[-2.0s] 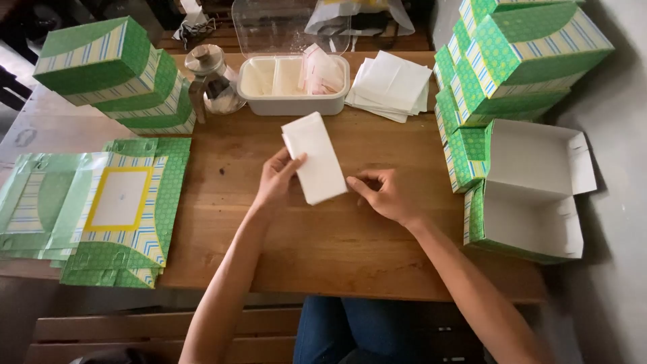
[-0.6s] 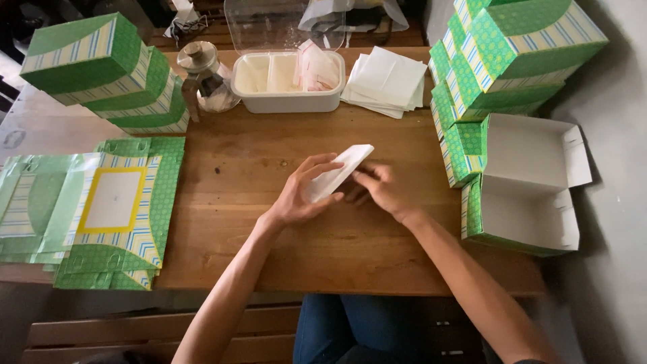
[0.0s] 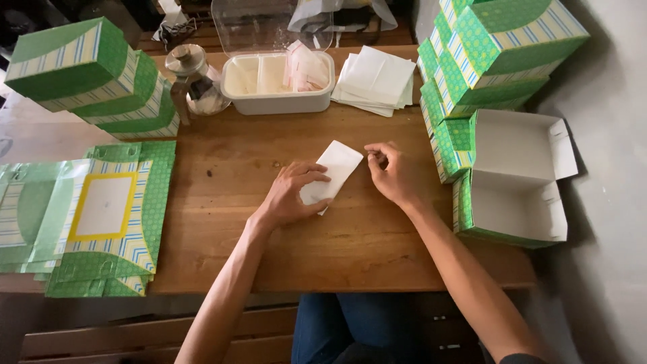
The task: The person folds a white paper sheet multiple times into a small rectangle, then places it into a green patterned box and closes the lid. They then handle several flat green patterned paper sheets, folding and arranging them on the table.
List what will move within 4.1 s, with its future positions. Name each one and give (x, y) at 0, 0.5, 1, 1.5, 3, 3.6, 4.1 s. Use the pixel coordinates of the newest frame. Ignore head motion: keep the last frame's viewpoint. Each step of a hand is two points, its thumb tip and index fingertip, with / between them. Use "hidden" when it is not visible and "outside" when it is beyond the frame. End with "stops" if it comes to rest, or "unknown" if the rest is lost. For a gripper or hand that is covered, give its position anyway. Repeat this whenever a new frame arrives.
white paper napkin: (332, 176) (329, 179) (322, 170) (322, 165) (340, 190) stops
left hand: (327, 203)/(328, 181) (313, 183)/(313, 175) (295, 166)/(293, 152) (291, 162)/(296, 155) (329, 180)/(323, 165) (324, 174)/(320, 165) (326, 178)/(321, 171)
right hand: (371, 158)/(366, 151) (368, 158)/(364, 154) (356, 162)/(361, 158) (362, 159)/(362, 148) (363, 164)/(367, 164) (352, 165)/(362, 165) (347, 167)/(357, 168)

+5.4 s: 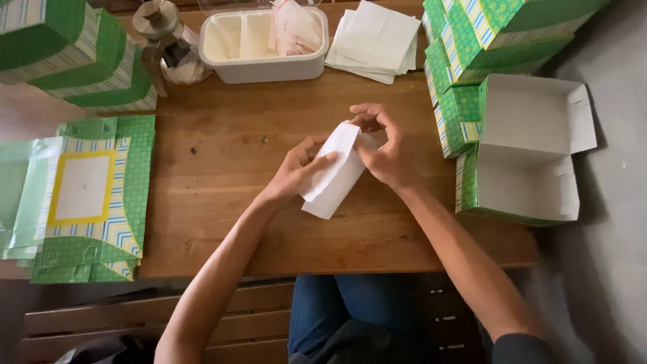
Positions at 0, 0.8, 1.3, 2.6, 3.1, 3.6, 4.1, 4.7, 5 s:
white paper napkin: (335, 170) (334, 166) (331, 162) (314, 173) (316, 175) (317, 172) (315, 178) (316, 186) (322, 186)
left hand: (336, 156)/(337, 139) (327, 147)/(332, 132) (327, 154)/(329, 136) (316, 168)/(320, 155) (317, 168)/(321, 153) (314, 162)/(318, 162) (318, 169)/(317, 163) (318, 180)/(319, 172) (322, 180)/(322, 173)
right hand: (346, 139)/(350, 114) (355, 136)/(379, 151) (358, 136)/(364, 143) (346, 164)/(348, 151) (355, 166)/(352, 155) (353, 150)/(357, 150) (357, 170)/(354, 162) (364, 169)/(359, 167) (361, 165)/(361, 161)

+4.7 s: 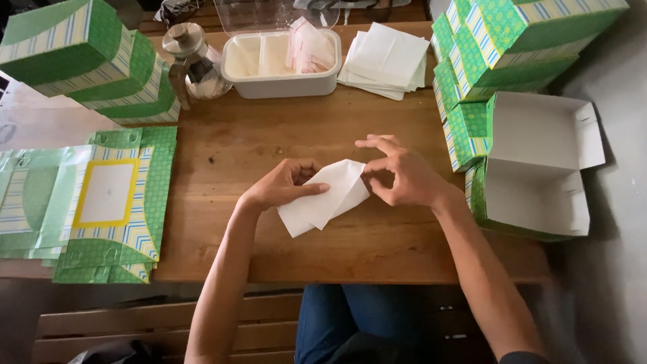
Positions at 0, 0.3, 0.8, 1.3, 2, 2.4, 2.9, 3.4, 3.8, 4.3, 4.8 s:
white paper napkin: (326, 197) (331, 197) (331, 196) (336, 185) (333, 182) (338, 186) (341, 190) (337, 202) (336, 200) (341, 192) (343, 200)
left hand: (328, 191)/(328, 184) (331, 191)/(332, 185) (335, 184)/(338, 181) (336, 181)/(332, 151) (317, 149)/(328, 143) (334, 168)/(333, 140) (340, 180)/(333, 138) (331, 155)/(334, 153) (326, 151)/(330, 147) (329, 164)/(325, 140) (334, 189)/(321, 132)
right hand: (372, 181)/(368, 180) (369, 178)/(370, 174) (367, 182)/(358, 187) (373, 152)/(372, 143) (363, 166)/(370, 165) (365, 156)/(377, 163) (370, 154)/(371, 153) (363, 162)/(355, 156) (364, 162)/(358, 152) (379, 147)/(362, 144) (385, 154)/(367, 148)

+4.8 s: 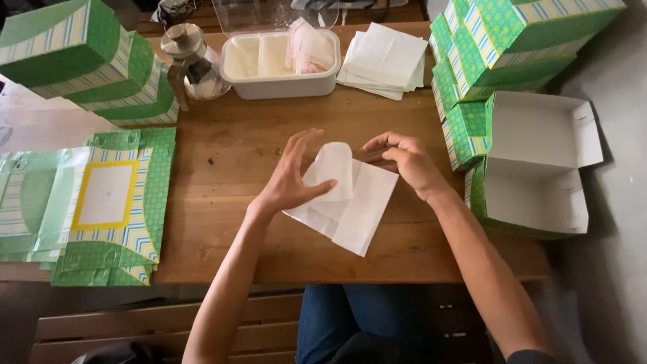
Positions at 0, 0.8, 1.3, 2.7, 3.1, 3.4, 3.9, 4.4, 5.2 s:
white paper napkin: (344, 200) (323, 195) (324, 195) (301, 180) (300, 181) (302, 182) (308, 184) (319, 189) (327, 195)
left hand: (334, 189)/(321, 132) (283, 151)/(276, 165) (294, 163)/(277, 137) (298, 205)/(288, 196) (302, 202)/(290, 192) (280, 178)/(263, 167) (291, 182)/(285, 166) (324, 213)/(330, 182) (323, 210)/(328, 193)
right hand: (385, 154)/(367, 147) (375, 175)/(380, 171) (379, 180)/(382, 177) (354, 161)/(348, 157) (340, 169)/(340, 164) (337, 173)/(336, 169) (341, 172)/(338, 170) (344, 162)/(345, 164) (338, 168)/(349, 171)

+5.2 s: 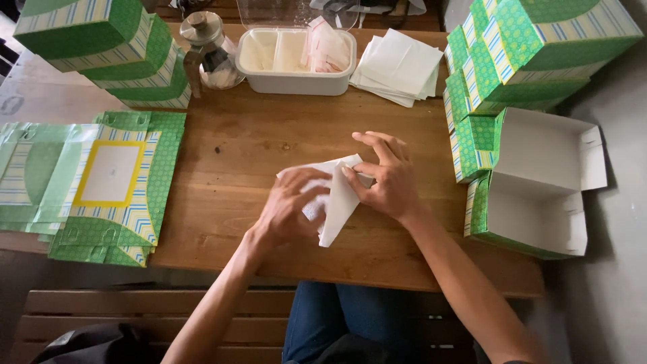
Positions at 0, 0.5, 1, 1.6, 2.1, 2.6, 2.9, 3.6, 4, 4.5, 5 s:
white paper napkin: (332, 194) (329, 200) (359, 204) (359, 200) (354, 194) (353, 185) (353, 184) (365, 188) (364, 190) (369, 197) (374, 200)
left hand: (327, 209)/(333, 193) (309, 178)/(308, 177) (336, 223)/(342, 220) (345, 155)/(328, 137) (360, 167)/(356, 163) (348, 162)/(338, 133) (336, 153)/(339, 145) (343, 170)/(350, 161) (335, 152)/(339, 164) (351, 185)/(353, 178) (346, 184)/(335, 200)
right hand: (346, 168)/(356, 173) (348, 174)/(360, 177) (364, 175)/(375, 153) (362, 163)/(366, 139) (361, 164)/(370, 135) (355, 154)/(357, 160) (355, 155)/(356, 157) (358, 155)/(359, 161) (353, 161)/(357, 161) (351, 169)/(358, 165) (351, 175)/(364, 175)

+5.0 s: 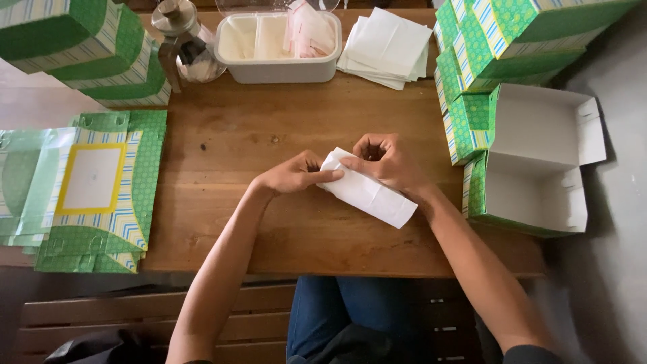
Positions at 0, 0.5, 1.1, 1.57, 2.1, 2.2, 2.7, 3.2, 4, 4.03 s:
white paper napkin: (367, 188) (361, 185) (368, 186) (345, 118) (366, 115) (365, 118) (367, 120) (369, 117) stops
left hand: (338, 174)/(328, 190) (329, 149)/(339, 160) (344, 171)/(344, 177) (301, 117)/(313, 127) (328, 134)/(332, 135) (320, 127)/(329, 137) (319, 123)/(334, 136) (318, 124)/(332, 132) (342, 147)/(338, 150) (342, 148)/(339, 150)
right hand: (342, 163)/(355, 163) (349, 156)/(360, 154) (347, 159)/(359, 157) (412, 100)/(385, 100) (361, 121)/(367, 118) (359, 122)/(366, 120) (358, 124)/(368, 115) (373, 113)/(375, 119) (372, 119)/(380, 112) (372, 119)/(379, 112)

